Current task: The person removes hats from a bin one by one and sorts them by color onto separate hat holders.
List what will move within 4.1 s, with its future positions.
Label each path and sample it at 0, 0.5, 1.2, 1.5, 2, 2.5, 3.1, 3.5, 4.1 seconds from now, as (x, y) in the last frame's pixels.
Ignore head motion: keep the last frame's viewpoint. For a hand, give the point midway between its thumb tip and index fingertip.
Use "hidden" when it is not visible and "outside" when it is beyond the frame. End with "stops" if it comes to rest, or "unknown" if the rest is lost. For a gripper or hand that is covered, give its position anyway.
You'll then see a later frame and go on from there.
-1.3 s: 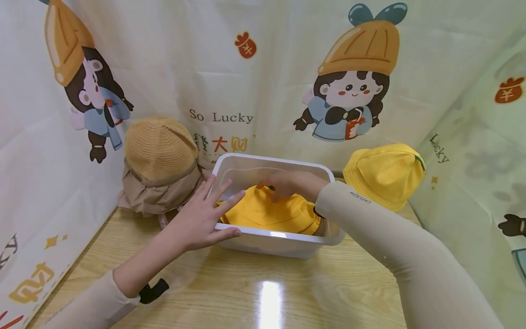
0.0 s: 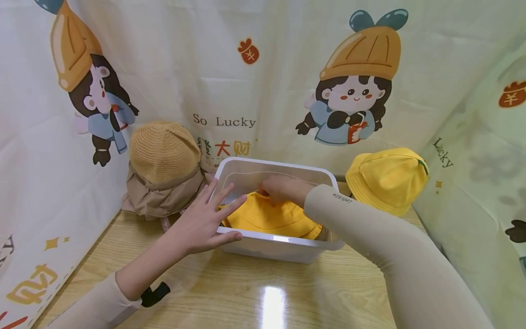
yellow bucket hat with green sprout: (270, 215) (273, 212) (275, 201) (277, 198) (284, 186) (292, 173) (304, 155) (334, 152) (362, 142)
right hand: (268, 200) (270, 190) (279, 172) (281, 170) (291, 161) (305, 147) (324, 124) (351, 112) (388, 102)

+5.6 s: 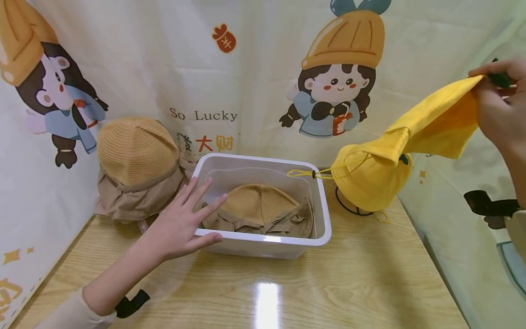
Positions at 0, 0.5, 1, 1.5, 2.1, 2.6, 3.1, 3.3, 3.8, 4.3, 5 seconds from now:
yellow bucket hat with green sprout: hidden (466, 118) (444, 121) (408, 143) (423, 133) (382, 154) (381, 158) (380, 162) stops
left hand: (223, 218) (222, 218) (222, 218) (226, 203) (232, 209) (232, 212) (233, 213) (242, 208) (317, 159) (367, 142) (380, 156)

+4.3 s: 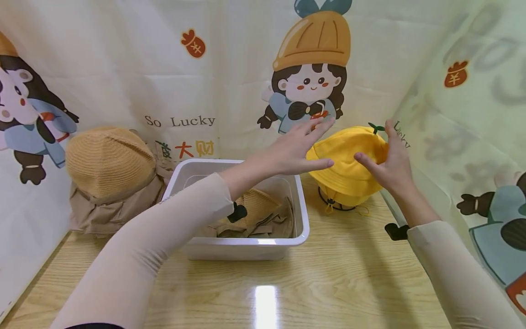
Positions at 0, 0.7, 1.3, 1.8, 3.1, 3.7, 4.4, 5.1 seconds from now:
left hand: (336, 139) (352, 151) (355, 153) (351, 161) (346, 156) (344, 160) (348, 160) (351, 167)
right hand: (375, 136) (361, 140) (365, 140) (367, 151) (370, 145) (367, 161) (364, 150) (362, 154)

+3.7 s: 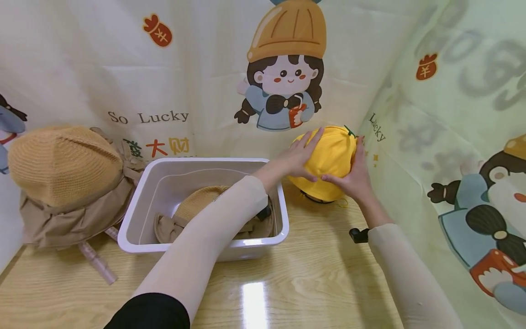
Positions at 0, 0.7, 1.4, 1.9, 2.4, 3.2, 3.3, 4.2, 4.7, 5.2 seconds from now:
left hand: (322, 154) (327, 154) (329, 161) (321, 160) (320, 157) (302, 135) (296, 133) (244, 165) (229, 175) (221, 192)
right hand: (344, 155) (342, 144) (340, 148) (325, 164) (328, 145) (318, 158) (314, 162) (257, 208) (250, 215) unknown

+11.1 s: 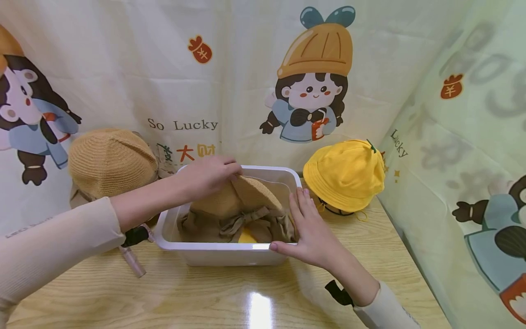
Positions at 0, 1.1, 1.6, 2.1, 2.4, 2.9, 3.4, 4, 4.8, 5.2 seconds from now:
straw hat with tan fabric brim: (234, 204) (203, 180) (178, 165) (143, 144) (119, 132) (117, 152) (110, 169) (114, 166) (128, 163) (126, 154)
left hand: (236, 178) (201, 114) (153, 88) (102, 51) (74, 29) (76, 67) (95, 89) (99, 95) (115, 109) (82, 88)

